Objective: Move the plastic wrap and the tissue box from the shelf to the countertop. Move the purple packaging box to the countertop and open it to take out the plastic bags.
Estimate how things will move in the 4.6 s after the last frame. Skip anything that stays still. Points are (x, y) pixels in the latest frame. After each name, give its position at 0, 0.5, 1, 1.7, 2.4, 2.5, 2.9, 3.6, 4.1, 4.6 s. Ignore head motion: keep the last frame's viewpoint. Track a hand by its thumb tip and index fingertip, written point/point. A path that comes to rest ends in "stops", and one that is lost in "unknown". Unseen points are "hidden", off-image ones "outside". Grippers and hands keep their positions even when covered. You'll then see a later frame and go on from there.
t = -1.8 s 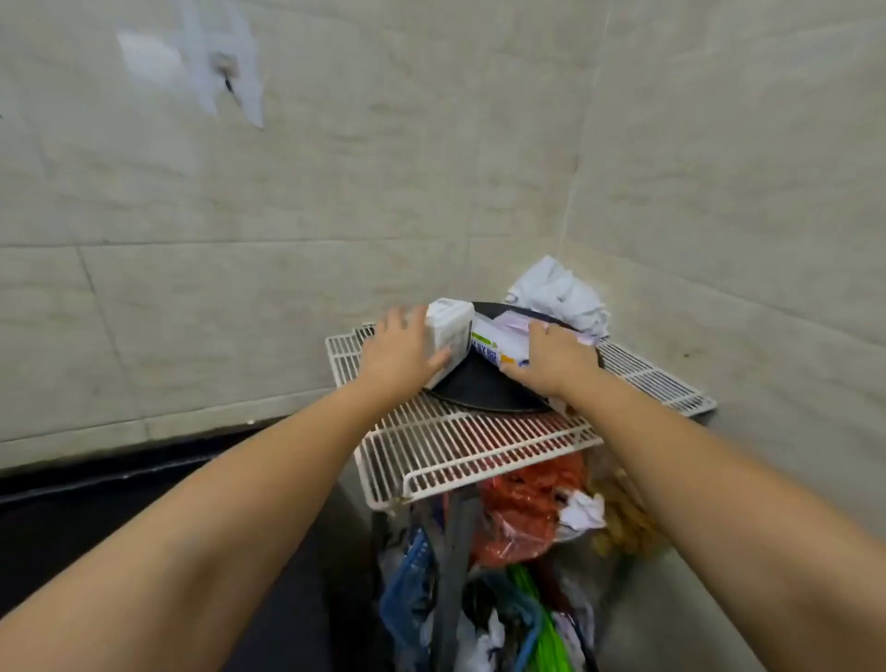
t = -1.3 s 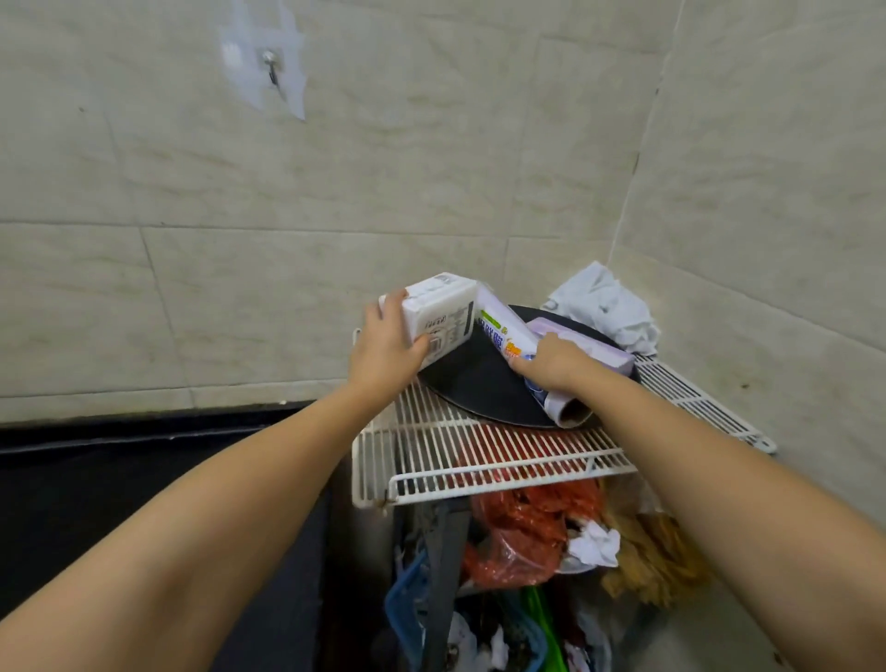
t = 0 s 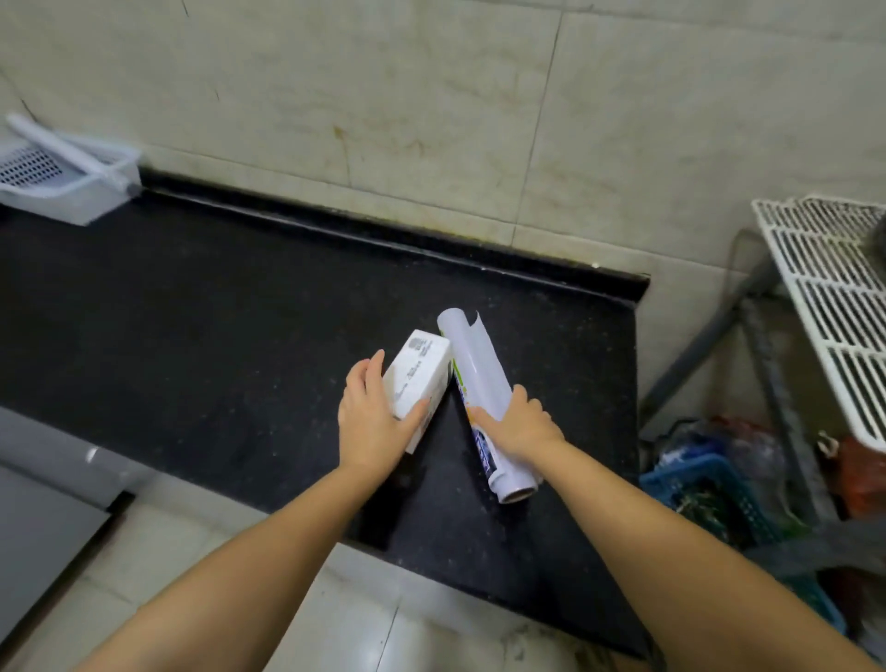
thick plastic wrap roll: (485, 402) (544, 383) (544, 383) (544, 383) (544, 383) (530, 413) (529, 395) (148, 444) outside outside
printed wrapping paper sleeve: (482, 388) (557, 341) (557, 341) (557, 341) (557, 341) (529, 435) (506, 384) (133, 439) outside outside
purple packaging box: outside outside outside outside (579, 303) (574, 333) (600, 395) (317, 339) (24, 307) (57, 219)
left hand: (423, 397)/(376, 351) (650, 191)/(622, 136) outside outside (512, 370)/(486, 350) (516, 386)/(475, 363) (515, 434)/(481, 382) (202, 483)/(118, 422) outside outside
right hand: (471, 407)/(518, 388) (769, 196)/(800, 191) outside outside (582, 312)/(598, 281) (582, 343)/(599, 315) (607, 406)/(620, 367) (325, 354)/(342, 309) (12, 318)/(62, 274) (44, 222)/(85, 203)

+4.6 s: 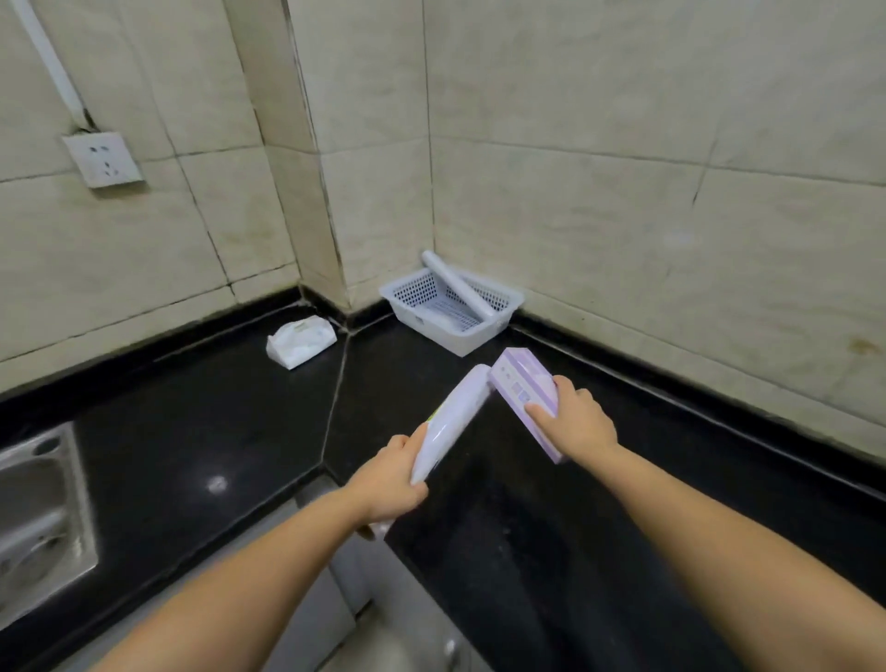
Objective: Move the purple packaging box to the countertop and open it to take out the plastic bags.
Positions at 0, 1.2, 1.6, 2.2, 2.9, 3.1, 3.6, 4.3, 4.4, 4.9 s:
thick plastic wrap roll: (440, 436) (406, 299) (371, 296) stops
printed wrapping paper sleeve: (436, 432) (398, 316) (374, 322) stops
purple packaging box: (530, 396) (514, 368) (486, 361) (494, 336) (473, 324) (474, 325) (484, 325) (477, 300) (477, 298) (477, 313)
bundle of blue-striped zip bags: hidden hidden hidden hidden hidden hidden hidden (502, 305) (505, 308) (518, 327)
left hand: (424, 483)/(425, 417) (480, 364)/(486, 335) (495, 342)/(504, 320) (495, 343)/(505, 320) (488, 342)/(505, 309) (485, 343)/(504, 312) (479, 338)/(502, 303) (484, 322)/(499, 276) (485, 318)/(499, 275) (492, 330)/(512, 295)
right hand: (527, 403)/(552, 381) (501, 368)/(539, 356) (490, 345)/(523, 326) (495, 331)/(520, 323) (480, 305)/(482, 306) (485, 316)/(482, 304) (516, 332)/(536, 322) (498, 304)/(496, 303) (508, 317)/(488, 313) (500, 321)/(499, 323)

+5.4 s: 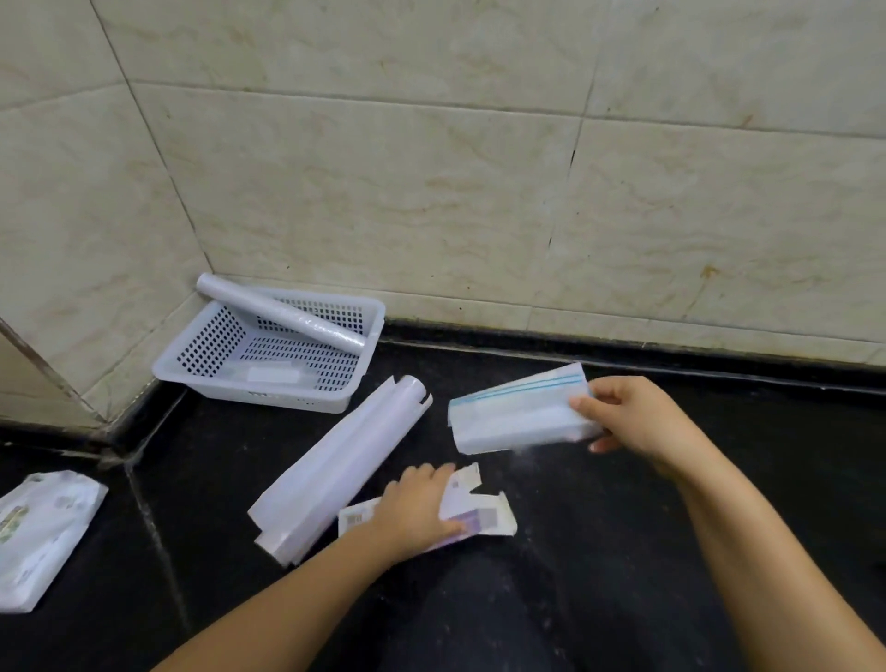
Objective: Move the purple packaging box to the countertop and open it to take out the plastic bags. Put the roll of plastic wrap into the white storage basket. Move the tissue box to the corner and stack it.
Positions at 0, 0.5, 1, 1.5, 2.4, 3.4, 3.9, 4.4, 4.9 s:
thick plastic wrap roll: (353, 468) (353, 468) (353, 468) (353, 468) (421, 422) (227, 280) (257, 330) (267, 335) (267, 335)
printed wrapping paper sleeve: (318, 464) (318, 464) (318, 464) (318, 464) (321, 498) (461, 466) stops
purple packaging box: (429, 515) (445, 539) stops
bundle of blue-striped zip bags: (521, 410) (411, 414) (304, 334) (274, 376) stops
left hand: (472, 525)/(453, 457) (373, 403)/(374, 386) (245, 392)/(235, 367) (251, 412)/(238, 374) (315, 445)/(326, 444) (293, 388)/(276, 397) (293, 388)/(278, 397) (505, 358)/(499, 339) outside
right hand: (570, 400)/(563, 409) (450, 414)/(450, 402) (310, 329)/(314, 326) (272, 377)/(289, 352) (430, 435)/(415, 400) (231, 301)/(243, 274) (267, 324)/(283, 301) (560, 337)/(574, 321) outside

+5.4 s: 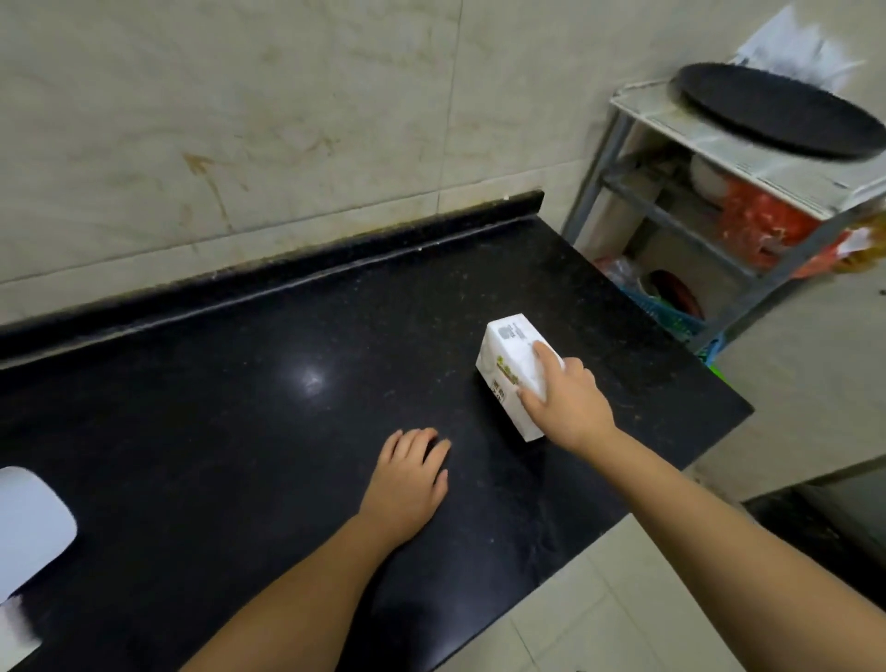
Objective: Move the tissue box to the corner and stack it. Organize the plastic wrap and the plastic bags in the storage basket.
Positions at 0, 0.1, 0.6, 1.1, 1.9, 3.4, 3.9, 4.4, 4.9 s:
full white tissue pack: (518, 371) (488, 363) outside hidden outside hidden hidden hidden hidden
left hand: (443, 485)/(445, 455) (445, 477)/(446, 443) outside unknown
right hand: (520, 384)/(540, 340) (496, 372)/(516, 325) outside unknown

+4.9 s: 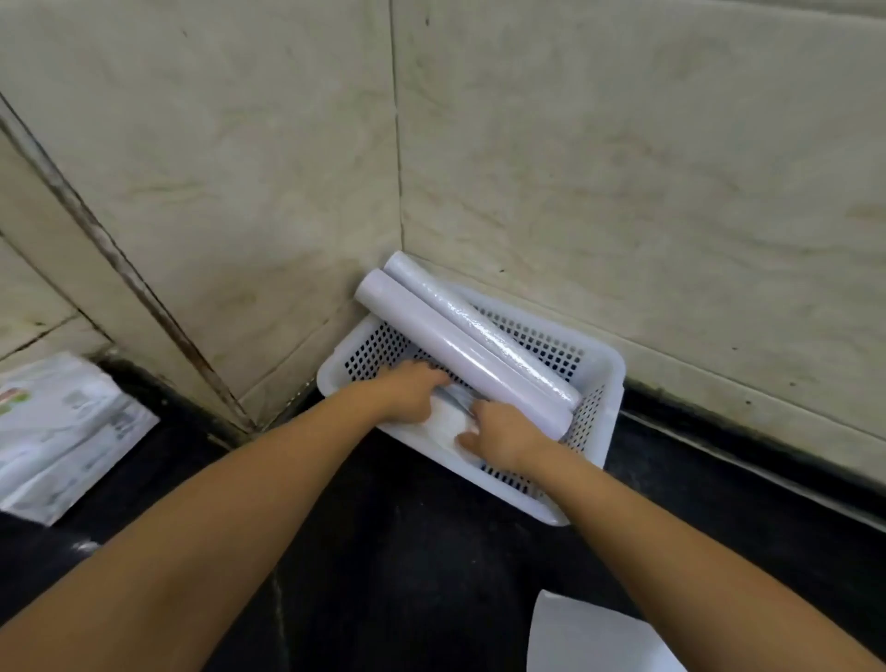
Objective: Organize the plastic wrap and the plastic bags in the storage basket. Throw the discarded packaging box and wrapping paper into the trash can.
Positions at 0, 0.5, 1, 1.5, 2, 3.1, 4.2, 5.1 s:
thick plastic wrap roll: (464, 355) (464, 355) (464, 355) (464, 355) (464, 355) (470, 312) (493, 352) (493, 352)
printed wrapping paper sleeve: (595, 637) (595, 637) (595, 637) (595, 637) (595, 637) (595, 637) (662, 626) outside
bundle of blue-striped zip bags: (448, 418) (448, 423) (496, 377) (447, 426) stops
thin shiny plastic wrap roll: (482, 330) (482, 330) (482, 330) (482, 330) (468, 322) (467, 359) (465, 383) (465, 383)
small clear plastic bag bundle: hidden hidden (464, 436) (426, 409) (462, 415) (459, 423) stops
left hand: (421, 397)/(453, 384) (412, 381)/(444, 374) (437, 427)/(440, 415) (410, 399)/(406, 404) (433, 416)/(446, 377) (434, 371)/(460, 340) outside outside/(687, 586)
right hand: (460, 436)/(470, 430) (495, 424)/(465, 403) (558, 380)/(515, 359) (478, 432)/(439, 412) (504, 358)/(494, 341) (494, 343)/(495, 320) outside/(702, 593) outside

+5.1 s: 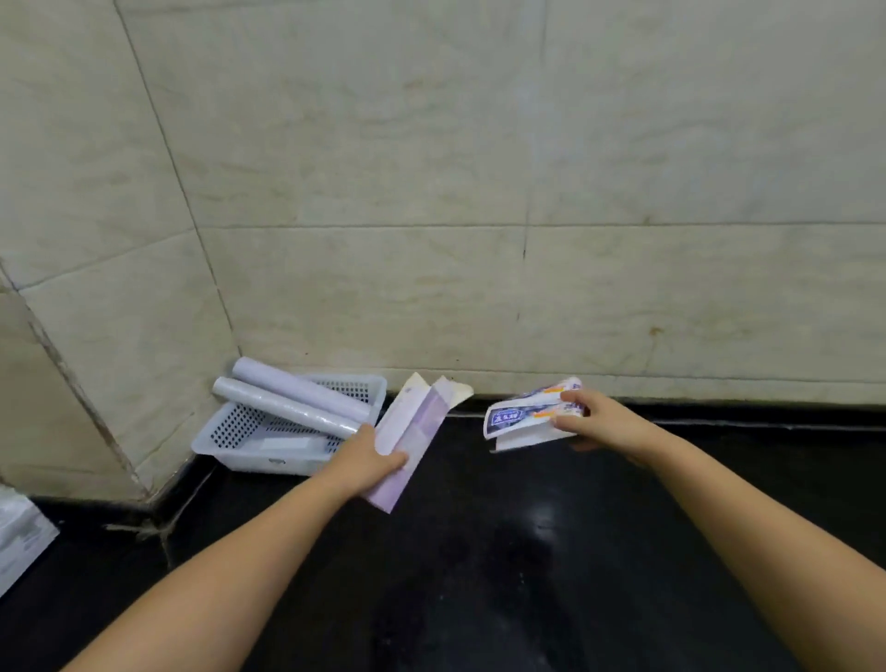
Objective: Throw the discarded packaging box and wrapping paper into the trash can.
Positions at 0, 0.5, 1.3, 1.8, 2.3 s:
printed wrapping paper sleeve: (533, 416) outside hidden hidden hidden
purple packaging box: (410, 439) outside hidden hidden hidden
left hand: (408, 454)/(382, 435) outside/(736, 661) unknown
right hand: (553, 418)/(554, 399) outside unknown

